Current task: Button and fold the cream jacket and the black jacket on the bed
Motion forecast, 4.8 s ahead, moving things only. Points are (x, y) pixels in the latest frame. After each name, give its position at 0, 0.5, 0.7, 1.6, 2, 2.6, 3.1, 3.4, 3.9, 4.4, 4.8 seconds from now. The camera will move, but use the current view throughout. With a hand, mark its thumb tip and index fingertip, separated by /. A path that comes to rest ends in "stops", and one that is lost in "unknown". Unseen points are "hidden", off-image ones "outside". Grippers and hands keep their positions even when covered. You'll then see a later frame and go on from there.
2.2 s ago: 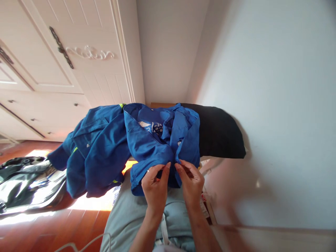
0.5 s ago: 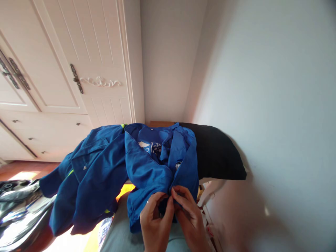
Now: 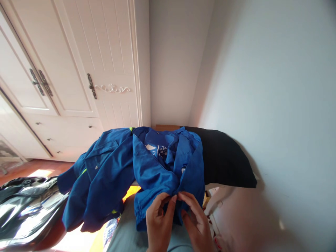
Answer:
blue jacket with reflective stripes: (168, 172) (168, 172) (167, 172) (168, 174) (168, 175) (166, 170) (167, 165) (167, 165) (167, 166) (167, 161) (166, 162)
right hand: (183, 211)/(179, 196) (181, 213)/(178, 196) (180, 213)/(177, 197) (206, 184)/(205, 174) (195, 137)/(198, 133) (188, 131)/(192, 134) (175, 132)/(175, 132) (177, 131)/(177, 131) (178, 135)/(175, 131) (177, 131)/(176, 131) (177, 131)/(176, 132)

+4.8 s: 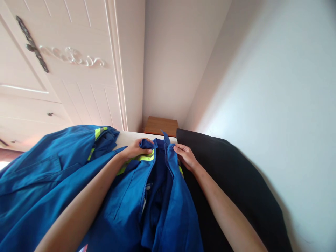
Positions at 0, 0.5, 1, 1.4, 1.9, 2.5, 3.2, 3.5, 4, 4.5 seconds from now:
blue jacket with reflective stripes: (148, 203) (146, 206) (143, 212) (145, 210) (147, 207) (148, 207) (146, 212) (141, 214) (132, 236) (136, 233)
left hand: (155, 153)/(153, 146) (154, 153)/(156, 148) (151, 155)/(154, 148) (153, 153)/(155, 145) (156, 152)/(155, 147) (156, 151)/(156, 147) (155, 148)/(155, 142) (148, 144)/(144, 134) (138, 212)/(136, 193) (146, 170)/(140, 178)
right hand: (174, 148)/(171, 147) (169, 144)/(168, 139) (155, 154)/(151, 151) (157, 154)/(155, 153) (160, 154)/(160, 152) (160, 156)/(156, 156) (156, 158)/(156, 151) (158, 190)/(159, 172) (162, 193)/(162, 185) (171, 195)/(183, 164)

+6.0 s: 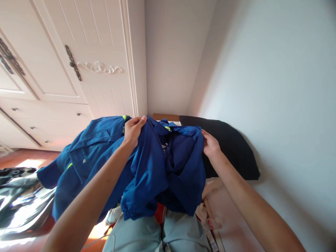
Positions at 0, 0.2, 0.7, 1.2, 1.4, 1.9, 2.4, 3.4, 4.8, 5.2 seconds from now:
blue jacket with reflective stripes: (162, 165) (163, 168) (161, 167) (159, 161) (156, 159) (153, 164) (159, 175) (159, 192) (151, 211) (158, 214)
left hand: (148, 117)/(146, 122) (157, 141)/(151, 145) (142, 123)/(143, 124) (146, 127)/(146, 127) (137, 124)/(134, 124) (149, 120)/(152, 120) (152, 137)/(149, 143) (144, 121)/(144, 121) (144, 136)/(141, 143) (139, 145)/(145, 132)
right hand: (199, 133)/(202, 130) (196, 136)/(197, 133) (185, 135)/(184, 132) (167, 128)/(170, 126) (169, 120)/(171, 118) (181, 114)/(184, 108) (193, 125)/(197, 123) (199, 136)/(207, 134) (190, 147)/(181, 136) (208, 148)/(202, 134)

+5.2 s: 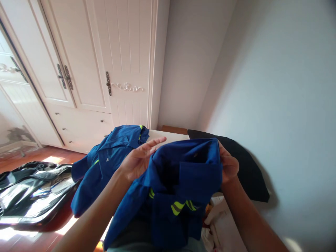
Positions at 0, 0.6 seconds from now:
blue jacket with reflective stripes: (171, 203) (177, 211)
left hand: (160, 148)/(163, 139) (163, 189)/(169, 169)
right hand: (212, 157)/(208, 145) (205, 169)/(192, 150)

